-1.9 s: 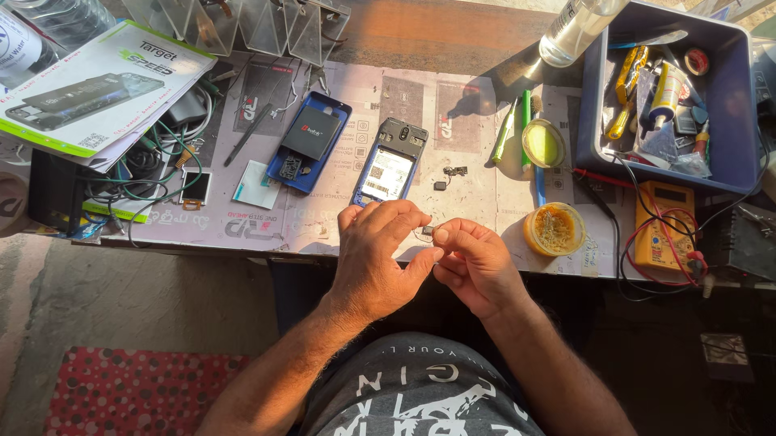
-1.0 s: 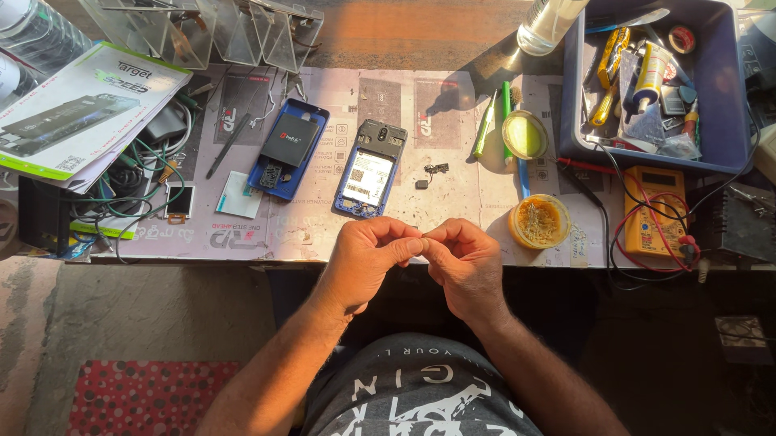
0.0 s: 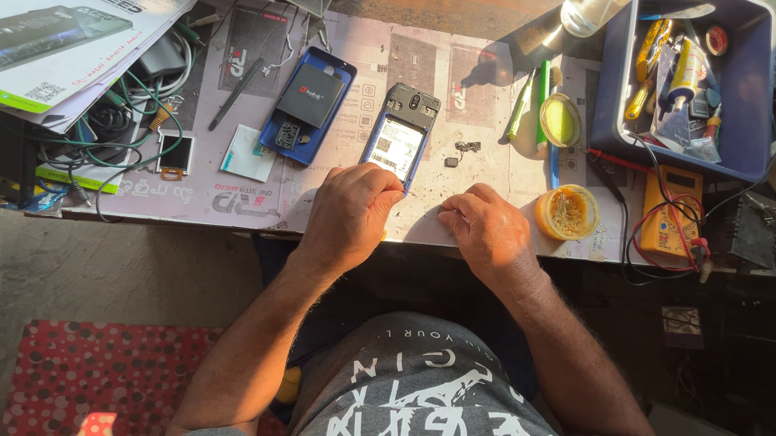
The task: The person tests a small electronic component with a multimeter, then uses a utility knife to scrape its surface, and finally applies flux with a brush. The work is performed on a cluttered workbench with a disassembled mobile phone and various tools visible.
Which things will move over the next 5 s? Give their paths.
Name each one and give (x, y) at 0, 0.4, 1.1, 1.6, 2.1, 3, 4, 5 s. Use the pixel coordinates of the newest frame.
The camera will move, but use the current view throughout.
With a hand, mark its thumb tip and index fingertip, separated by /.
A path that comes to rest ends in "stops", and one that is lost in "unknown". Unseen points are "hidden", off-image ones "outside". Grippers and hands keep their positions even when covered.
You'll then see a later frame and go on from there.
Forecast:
round clear lid with green paste: (560, 120) (560, 120) (560, 120) (560, 120) (560, 120) (564, 129) (580, 159) (580, 159)
green utility knife: (542, 102) (542, 102) (542, 102) (542, 102) (542, 102) (542, 102) (575, 82) (512, 268)
left hand: (402, 192)/(394, 193) (425, 192)/(423, 195) (434, 183)/(436, 183) (422, 186)/(435, 160) (420, 182)/(422, 151) (408, 175)/(398, 175) (453, 214)/(461, 205) (461, 234)/(460, 218)
right hand: (444, 218)/(449, 209) (472, 237)/(478, 222) (495, 275)/(505, 263) (520, 269)/(530, 256) (557, 91)/(556, 81) (557, 137)/(563, 103) (562, 76)/(558, 68) (518, 288)/(506, 266)

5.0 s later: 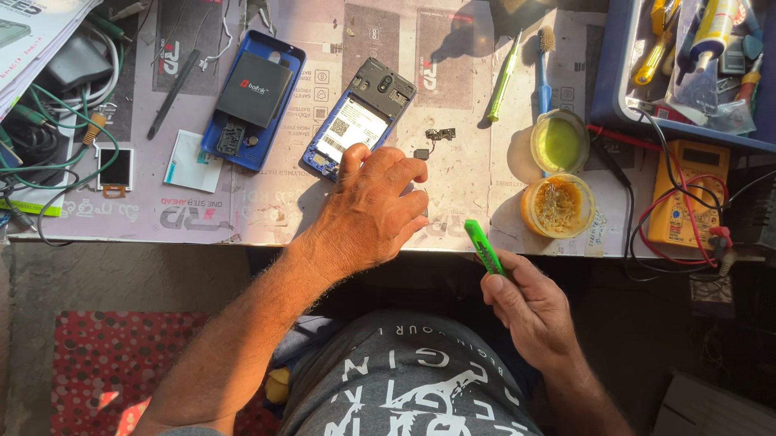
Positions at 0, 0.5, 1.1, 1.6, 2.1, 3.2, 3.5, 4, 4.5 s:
green utility knife: (489, 257) (474, 177) (481, 102) (462, 96) stops
yellow digital multimeter: (689, 194) (689, 194) (689, 194) (689, 194) (689, 194) (685, 187) (692, 193) (697, 201) (719, 256)
red test probe: (618, 137) (618, 137) (618, 137) (618, 137) (618, 137) (618, 137) (618, 137) (618, 137) (635, 182)
left hand: (424, 226)/(421, 209) (423, 213)/(433, 203) (428, 196)/(448, 179) (430, 203)/(440, 179) (499, 290)/(515, 274) (580, 225)/(581, 162) (586, 227)/(570, 176) (593, 226)/(608, 150) (596, 236)/(611, 183)
right hand: (493, 280)/(483, 253) (486, 226)/(482, 185) (495, 191)/(503, 162) (753, 248)/outside (697, 229)/(736, 224) (630, 221)/(719, 216) (640, 222)/(729, 217) (647, 236)/(761, 211) (712, 295)/outside

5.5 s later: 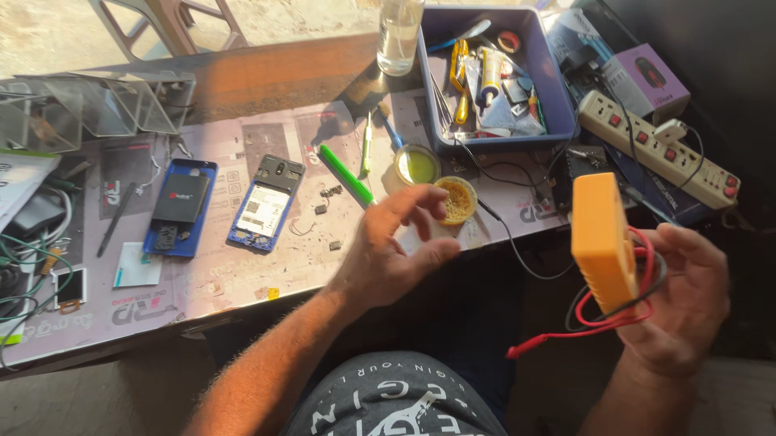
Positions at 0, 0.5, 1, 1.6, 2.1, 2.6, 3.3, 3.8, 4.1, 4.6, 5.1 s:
yellow digital multimeter: (604, 245) (463, 231) (434, 230) (415, 241) (404, 236) (409, 236) (406, 228) stops
red test probe: (529, 346) (480, 336) (444, 329) hidden hidden hidden hidden hidden hidden hidden hidden
left hand: (456, 251)/(443, 195) (465, 240)/(463, 217) (431, 226)/(428, 208) (395, 217)/(411, 214) (382, 206)/(416, 204) (379, 202)/(419, 199) (373, 200)/(413, 190) (371, 196)/(414, 187) (376, 194)/(412, 188) (378, 195)/(413, 187) (369, 191)/(417, 188)
right hand: (628, 314)/(672, 235) (452, 296)/(509, 253) (485, 311)/(474, 282) (429, 255)/(411, 239) (426, 251)/(410, 241) (414, 251)/(417, 235) (404, 233)/(419, 231) (428, 235)/(433, 226) (408, 223)/(424, 223) (409, 224)/(424, 225) (448, 212)/(453, 212)

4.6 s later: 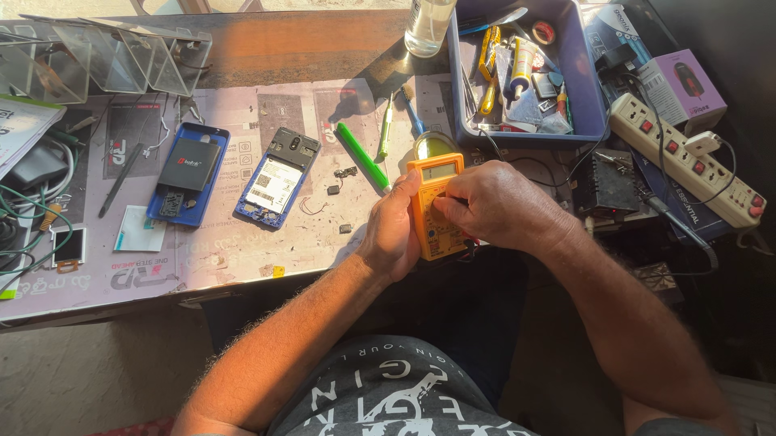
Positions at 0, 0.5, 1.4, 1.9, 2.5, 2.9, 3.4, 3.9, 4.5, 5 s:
yellow digital multimeter: (440, 206) (441, 206) (420, 215) (495, 309) (429, 239) (420, 237) (400, 185) (401, 198) (417, 188) (417, 188)
black test probe: hidden hidden (531, 219) (515, 249) (519, 267) (478, 249) (482, 265) (527, 255) (496, 279) (478, 314)
left hand: (410, 173)/(446, 169) (403, 167)/(452, 170) (398, 173)/(417, 178) (467, 286)/(468, 279) (420, 199)/(414, 208) (410, 184)/(401, 193) (400, 131)/(388, 149) (405, 153)/(380, 162) (421, 339)/(413, 309) (451, 279)/(439, 281)
right hand: (439, 207)/(454, 210) (484, 198)/(488, 198) (514, 233)/(525, 213) (524, 266)/(525, 239) (505, 280)/(493, 262) (459, 251)/(442, 243) (475, 277)/(457, 270) (517, 264)/(499, 256) (488, 285)/(472, 288) (474, 320)/(458, 325)

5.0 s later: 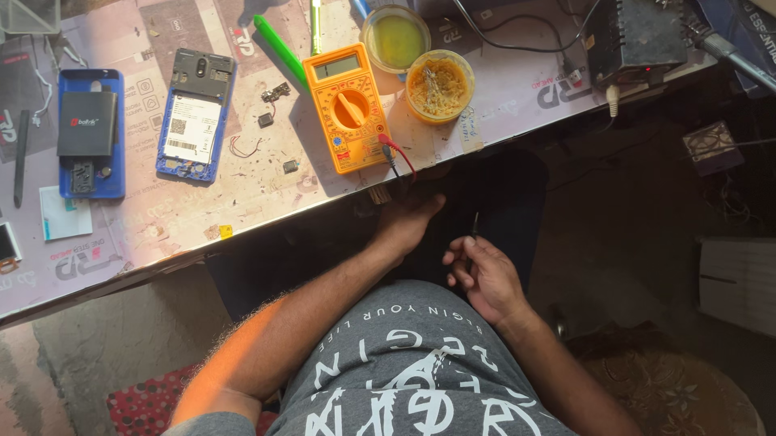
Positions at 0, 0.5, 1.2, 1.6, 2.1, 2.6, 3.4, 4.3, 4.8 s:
red test probe: hidden hidden (505, 262) (473, 222) (379, 205) (368, 219) (319, 211) (333, 226) (333, 231)
black test probe: (475, 233) (488, 224) (489, 301) (473, 281) (450, 254) (399, 212) (400, 200) (340, 231) (332, 231)
left hand: (440, 200)/(430, 201) (425, 245)/(435, 286) (405, 301)/(398, 283) (456, 264)/(463, 224) (366, 222)/(384, 214) (356, 234)/(373, 218) (309, 230)/(320, 217) (326, 233)/(344, 230) (324, 238)/(344, 234)
right hand: (471, 240)/(455, 248) (491, 208)/(480, 204) (465, 294)/(457, 268) (426, 338)/(401, 330) (435, 258)/(428, 231) (395, 223)/(392, 190) (396, 212)/(394, 178) (340, 236)/(342, 223) (336, 241)/(333, 226)

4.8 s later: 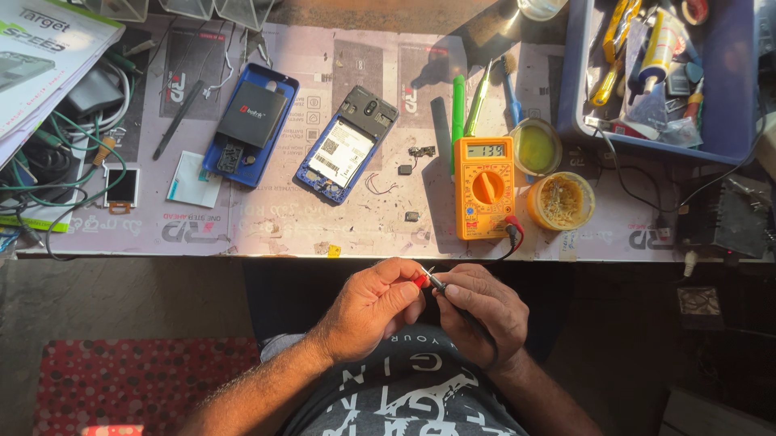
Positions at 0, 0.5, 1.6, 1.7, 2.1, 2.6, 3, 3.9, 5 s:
red test probe: (421, 281) (420, 277) (436, 271) (434, 269) (427, 266) (397, 227) (403, 231) stops
black test probe: (443, 288) (442, 286) (460, 285) (460, 282) (453, 284) (447, 268) (447, 267) (443, 258) (439, 254)
left hand: (413, 285)/(427, 286) (412, 282)/(426, 279) (428, 278)/(443, 272) (425, 275)/(440, 270) (420, 273)/(437, 270) (395, 238)/(393, 223) (399, 240)/(399, 229) (398, 239)/(396, 234) (396, 241)/(396, 236)
right hand: (438, 297)/(453, 287) (439, 294)/(455, 286) (453, 291)/(472, 283) (452, 289)/(471, 281) (443, 286)/(461, 277) (438, 271)/(447, 261) (439, 258)/(444, 252) (432, 255)/(441, 247) (428, 256)/(439, 247)

